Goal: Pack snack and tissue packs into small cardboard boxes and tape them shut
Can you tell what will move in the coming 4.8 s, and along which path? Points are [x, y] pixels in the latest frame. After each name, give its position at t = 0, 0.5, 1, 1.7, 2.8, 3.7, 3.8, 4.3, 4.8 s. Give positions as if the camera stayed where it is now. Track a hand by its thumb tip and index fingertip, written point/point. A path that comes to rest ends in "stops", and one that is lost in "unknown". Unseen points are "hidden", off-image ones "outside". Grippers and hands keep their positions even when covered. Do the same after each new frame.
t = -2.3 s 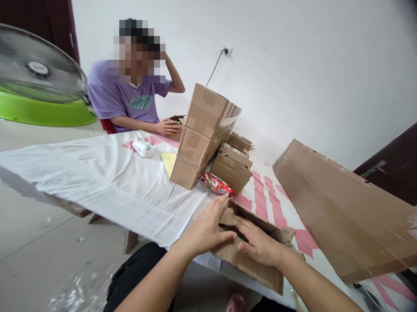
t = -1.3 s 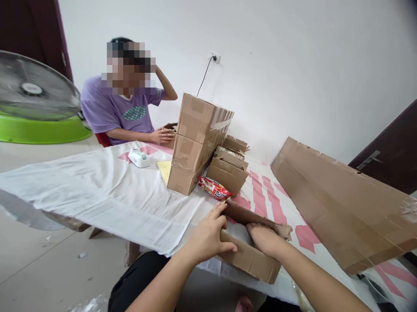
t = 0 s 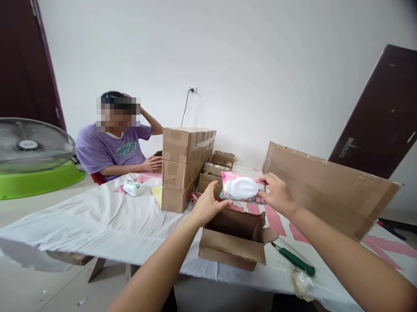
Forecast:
small open cardboard box: [234, 237] [234, 237] [234, 237] [239, 226] [246, 219] stops
pink wet tissue pack: [242, 187] [239, 194] [211, 300] [221, 246] [227, 235] stops
left hand: [231, 201]/[221, 182] [234, 195]/[224, 180] [195, 305]/[194, 264] [214, 259]/[206, 231] [238, 209]/[244, 203] [242, 227]/[239, 205] stops
right hand: [261, 189]/[257, 182] [249, 205]/[257, 177] outside/[254, 283] [263, 231]/[261, 236] [261, 224]/[261, 232] [247, 211]/[243, 210] [245, 210]/[241, 207] [243, 210]/[242, 209] [246, 209]/[243, 209]

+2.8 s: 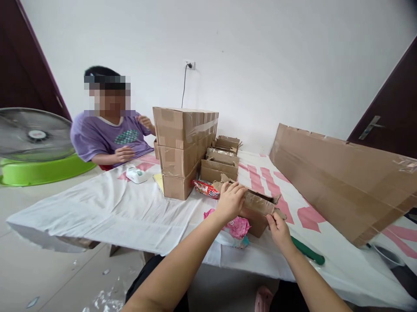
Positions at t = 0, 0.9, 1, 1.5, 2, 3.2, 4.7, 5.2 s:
left hand: [242, 198]/[249, 191] [247, 216]/[243, 194] [247, 215]/[243, 194] [246, 213]/[243, 193] [246, 214]/[243, 195] [247, 214]/[242, 197] [244, 227]/[244, 227] [247, 203]/[248, 191]
right hand: [268, 214]/[268, 221] [252, 200]/[248, 198] [250, 199]/[246, 196] [247, 199]/[246, 198] [251, 198]/[248, 197] [250, 199]/[247, 198] [308, 246]/[302, 245] [320, 286]/[304, 270]

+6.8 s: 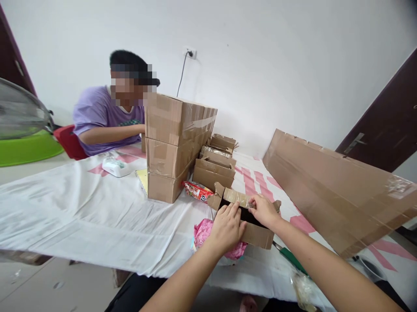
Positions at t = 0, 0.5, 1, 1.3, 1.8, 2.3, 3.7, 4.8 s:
left hand: [245, 221]/[242, 210] [245, 221]/[242, 210] [245, 222]/[242, 211] [245, 224]/[243, 212] [246, 224]/[243, 214] [246, 225]/[243, 218] [245, 226]/[243, 219] [245, 227]/[243, 222]
right hand: [251, 210]/[249, 205] [254, 204]/[251, 203] [250, 202]/[249, 203] [253, 205]/[250, 207] [250, 204]/[249, 203] [250, 208]/[252, 206] [301, 277]/[301, 272] [298, 278]/[298, 282]

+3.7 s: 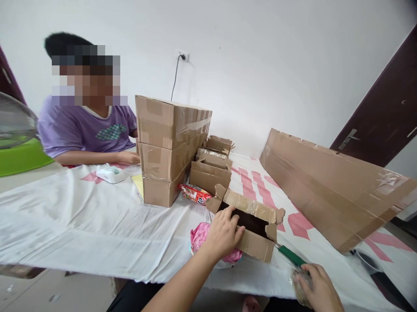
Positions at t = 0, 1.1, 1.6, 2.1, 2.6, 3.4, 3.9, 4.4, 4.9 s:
green utility knife: [292, 256] [292, 256] [292, 256] [292, 256] [292, 256] [289, 255] [305, 228] [266, 217] [270, 224]
left hand: [242, 226]/[240, 220] [242, 227]/[240, 222] [243, 227]/[240, 223] [243, 227]/[241, 224] [243, 227]/[243, 214] [242, 227]/[241, 208] [242, 227]/[240, 209] [240, 227]/[241, 209] [238, 201]/[244, 200]
right hand: [300, 274]/[300, 269] [297, 275]/[297, 279] [295, 275]/[296, 280] [297, 275]/[298, 282] [300, 270]/[300, 275] [288, 254]/[286, 246] [302, 230]/[303, 217] [267, 220]/[260, 206] [270, 222]/[259, 208]

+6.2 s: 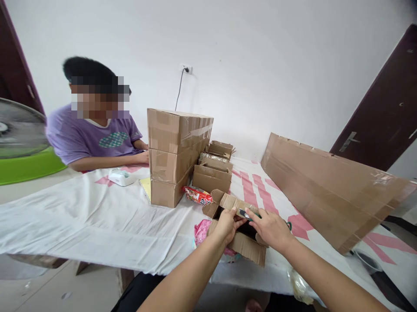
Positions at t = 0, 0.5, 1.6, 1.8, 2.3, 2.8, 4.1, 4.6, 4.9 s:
small open cardboard box: [239, 228] [244, 230] [248, 231] [247, 230] [247, 229] stops
green utility knife: [251, 216] [249, 211] [287, 248] [294, 255] [293, 253] stops
left hand: [237, 207]/[239, 207] [241, 211]/[243, 211] [232, 208]/[240, 213] [232, 208]/[237, 210] [234, 207]/[236, 211] [236, 209]/[237, 211] [232, 205]/[231, 211] stops
right hand: [252, 223]/[246, 210] [250, 216]/[245, 205] [282, 236]/[280, 237] [281, 228]/[281, 230] [243, 212]/[246, 215] [245, 215]/[246, 221] [247, 242]/[246, 247] [299, 273]/[304, 285] [302, 275]/[308, 280]

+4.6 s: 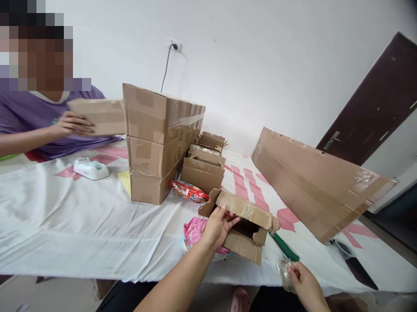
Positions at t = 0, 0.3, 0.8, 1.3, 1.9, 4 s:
small open cardboard box: [238, 225] [240, 226] [240, 227] [237, 214] [226, 199] [205, 194]
left hand: [227, 203]/[226, 210] [227, 204]/[226, 211] [240, 225]/[234, 202] [199, 202]/[201, 201] [203, 206]/[195, 183] [196, 192]/[197, 190]
right hand: [289, 267]/[292, 277] [290, 267]/[296, 271] [270, 258]/[273, 240] [258, 230]/[256, 220] [250, 202]/[254, 198] unknown

